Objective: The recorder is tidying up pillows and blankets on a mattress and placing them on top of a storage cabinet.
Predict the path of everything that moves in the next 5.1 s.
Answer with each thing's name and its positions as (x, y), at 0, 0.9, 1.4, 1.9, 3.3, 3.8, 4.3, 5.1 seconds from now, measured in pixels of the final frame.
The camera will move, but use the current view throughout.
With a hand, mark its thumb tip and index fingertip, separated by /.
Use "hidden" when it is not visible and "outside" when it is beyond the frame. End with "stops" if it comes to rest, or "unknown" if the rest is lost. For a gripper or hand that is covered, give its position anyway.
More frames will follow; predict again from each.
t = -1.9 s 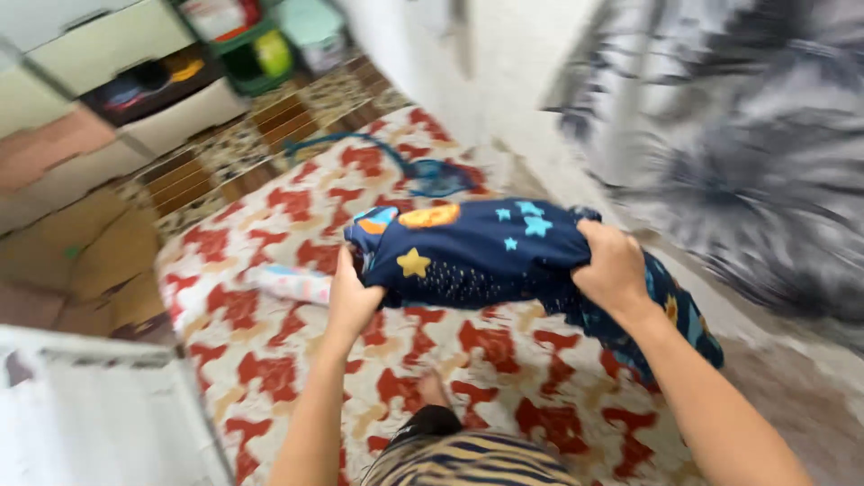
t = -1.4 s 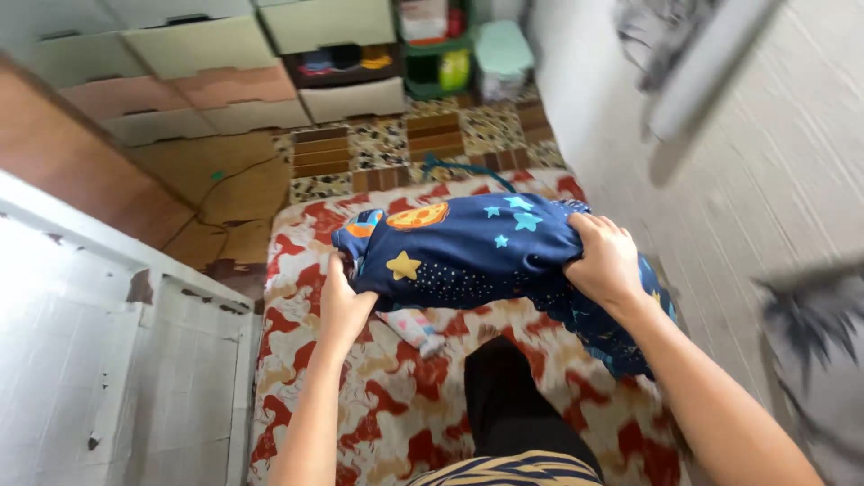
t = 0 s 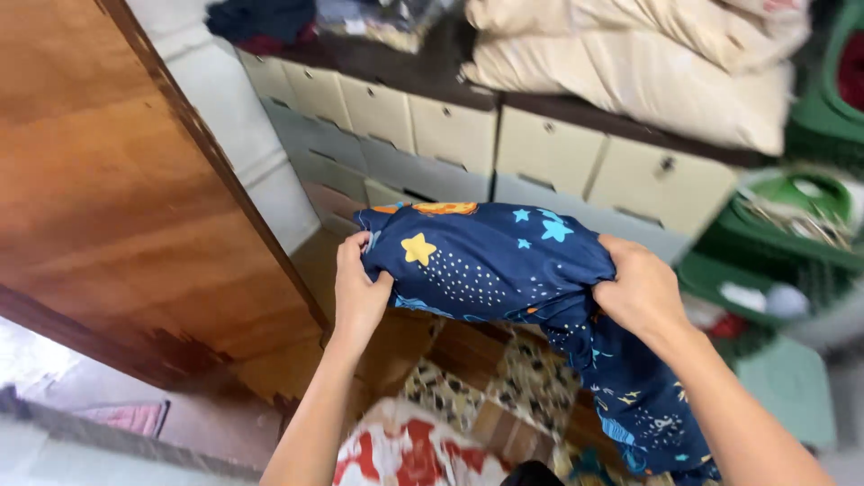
navy space-print bolster pillow: (540, 274) (487, 212) (435, 150) outside outside outside hidden hidden
left hand: (384, 270)/(368, 237) (315, 220)/(284, 174) (311, 185)/(294, 99) outside outside (563, 80)/(584, 23) (568, 393)/(632, 386) outside
right hand: (608, 283)/(596, 250) (520, 192)/(504, 164) (471, 129)/(459, 102) outside outside (573, 91)/(606, 24) (540, 420)/(606, 449) outside

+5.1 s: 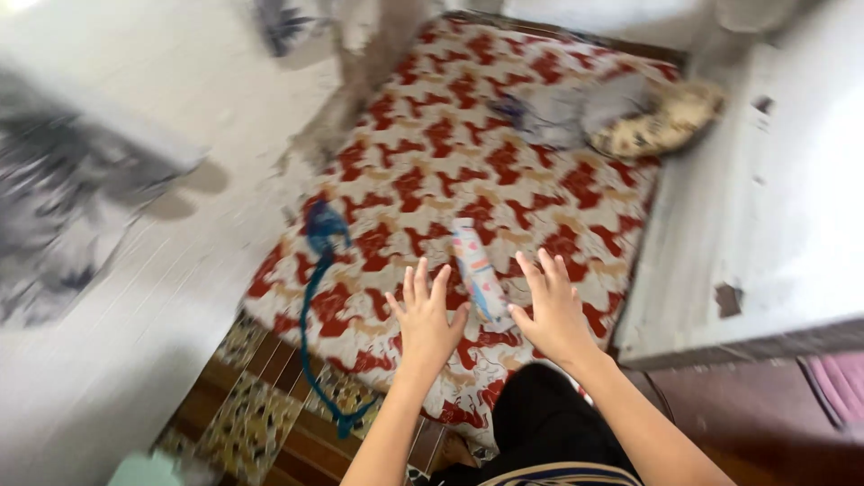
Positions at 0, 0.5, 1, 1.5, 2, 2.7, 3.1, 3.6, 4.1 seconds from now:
cream patterned U-shaped pillow: (664, 121) (664, 121) (664, 121) (664, 121) (664, 121) (664, 121) (681, 126) (691, 16) outside
left hand: (464, 309)/(444, 267) (533, 196)/(521, 161) (601, 72)/(591, 44) (618, 12)/outside (647, 28)/(649, 19) (641, 89)/(645, 84) (632, 98)/(636, 95) (674, 21)/(679, 14) outside
right hand: (510, 311)/(522, 256) (591, 195)/(620, 153) (648, 99)/(670, 57) (653, 35)/(686, 7) (672, 70)/(703, 59) (664, 140)/(696, 143) (675, 144)/(698, 156) (670, 48)/(689, 46) outside

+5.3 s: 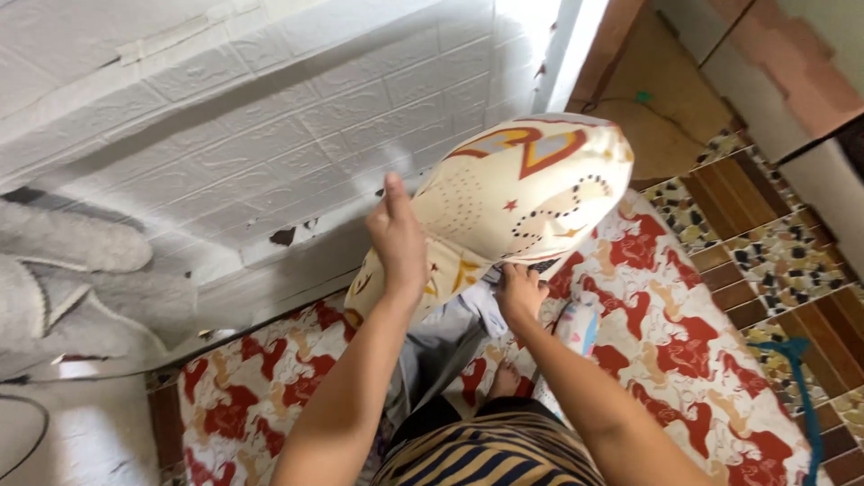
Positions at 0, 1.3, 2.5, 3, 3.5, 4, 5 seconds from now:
cream patterned U-shaped pillow: (502, 203) (644, 159) (739, 140) outside outside outside hidden
light gray blanket: (445, 344) (495, 338) (589, 320) (589, 320) hidden hidden hidden
left hand: (388, 179)/(402, 225) (505, 84)/(527, 122) (656, 15)/(662, 68) outside outside outside outside
right hand: (495, 288)/(505, 262) (523, 294)/(536, 278) (718, 217)/(730, 214) outside outside outside unknown

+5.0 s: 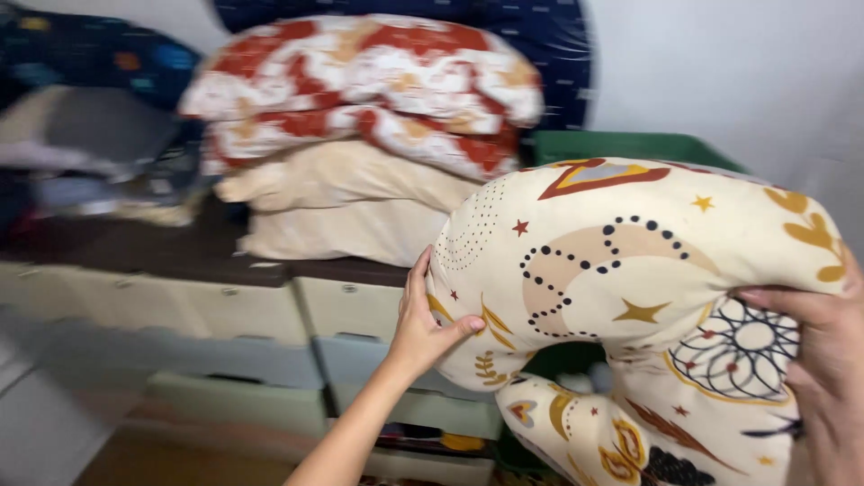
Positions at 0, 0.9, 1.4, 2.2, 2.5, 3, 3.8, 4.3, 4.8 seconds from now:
cream patterned U-shaped pillow: (641, 304) (397, 243) (401, 248) (362, 118) (359, 116) (345, 118) hidden hidden hidden
left hand: (483, 323)/(424, 248) (238, 257)/(176, 225) (236, 231)/(168, 206) (313, 109)/(289, 51) (318, 102)/(299, 61) (398, 121)/(382, 74) outside unknown
right hand: (745, 293)/(766, 224) (429, 172)/(430, 109) (424, 149)/(421, 95) (415, 62)/(440, 53) (410, 72)/(423, 46) (434, 143)/(443, 91) outside unknown

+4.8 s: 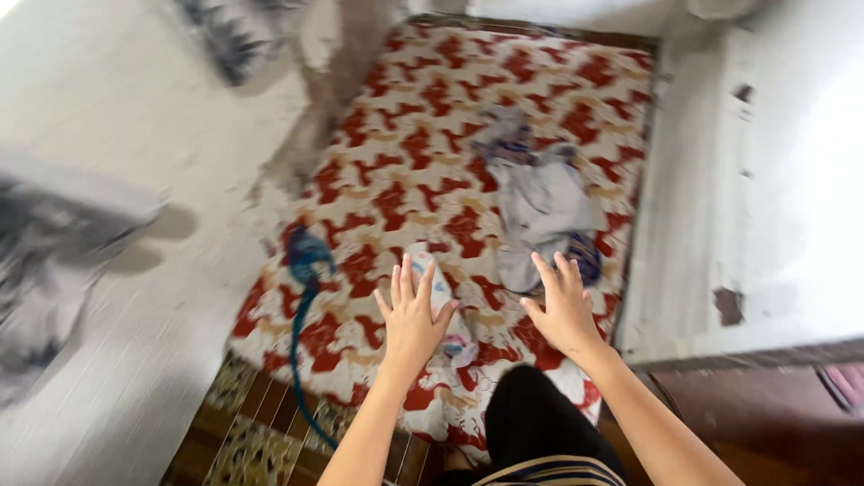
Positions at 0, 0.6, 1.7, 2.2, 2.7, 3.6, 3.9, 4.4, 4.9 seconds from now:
light gray blanket: (540, 209) (540, 209) (572, 229) (524, 216) (522, 238) (514, 301) (510, 274) (507, 253) (504, 259)
small white heart-print bolster: (443, 305) (443, 305) (443, 305) (443, 305) (443, 305) (443, 305) (443, 305) (449, 303) (467, 329)
left hand: (455, 304)/(431, 264) (504, 230)/(488, 204) (492, 246)/(480, 231) (492, 223)/(475, 220) (496, 220)/(507, 230) (464, 262)/(472, 265) (483, 262)/(485, 257) (445, 294)/(429, 280) (453, 312)/(445, 318)
right hand: (523, 303)/(537, 255) (576, 245)/(593, 213) (570, 246)/(613, 229) (519, 248)/(520, 248) (548, 190)/(549, 179) (553, 270)/(536, 250) (514, 253)/(496, 218) (517, 256)/(509, 246) (514, 256)/(507, 248)

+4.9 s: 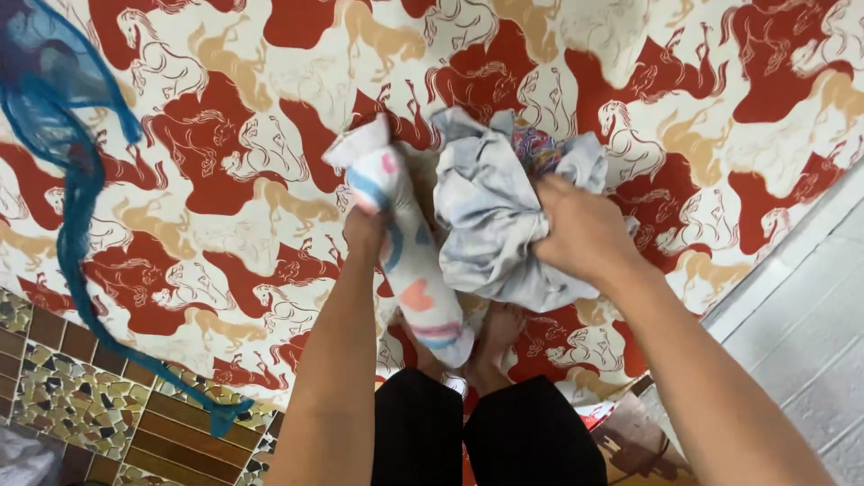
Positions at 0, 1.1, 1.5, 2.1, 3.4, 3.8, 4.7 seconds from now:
light gray blanket: (510, 216) outside hidden hidden outside outside outside
small white heart-print bolster: (405, 246) hidden hidden hidden outside outside outside

